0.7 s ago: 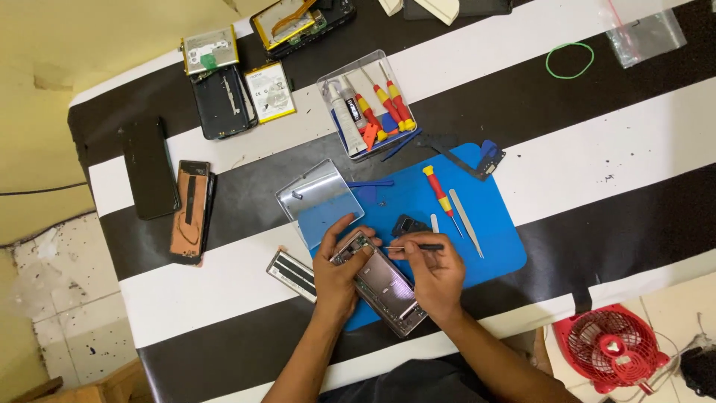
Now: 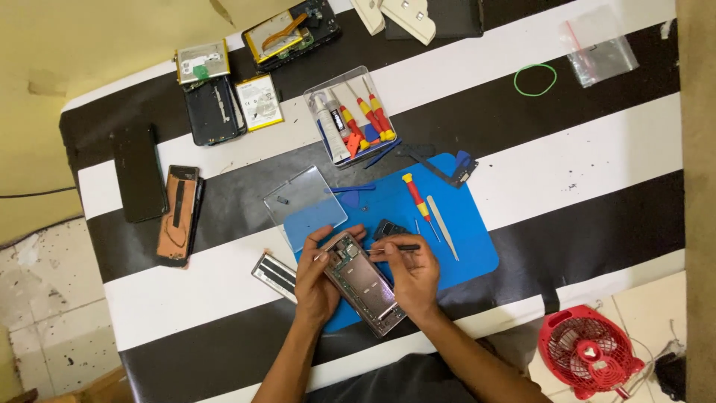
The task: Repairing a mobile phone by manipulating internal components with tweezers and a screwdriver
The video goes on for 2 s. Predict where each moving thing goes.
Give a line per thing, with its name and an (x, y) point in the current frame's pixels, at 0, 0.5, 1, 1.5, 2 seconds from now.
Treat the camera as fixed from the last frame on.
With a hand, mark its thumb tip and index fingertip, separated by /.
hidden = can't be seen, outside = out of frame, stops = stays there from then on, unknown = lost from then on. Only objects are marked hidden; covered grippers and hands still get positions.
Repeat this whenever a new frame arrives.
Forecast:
small black-handled screwdriver: (397, 249) (417, 243) (419, 244) (483, 218) (441, 221)
left hand: (326, 254)/(331, 228) (332, 244)/(360, 234) (327, 224)/(359, 220) (326, 226)/(355, 225) (326, 227)/(354, 226)
right hand: (390, 245)/(389, 243) (418, 236)/(415, 232) (423, 240)/(417, 233) (466, 215)/(476, 210) (427, 218)/(435, 209)

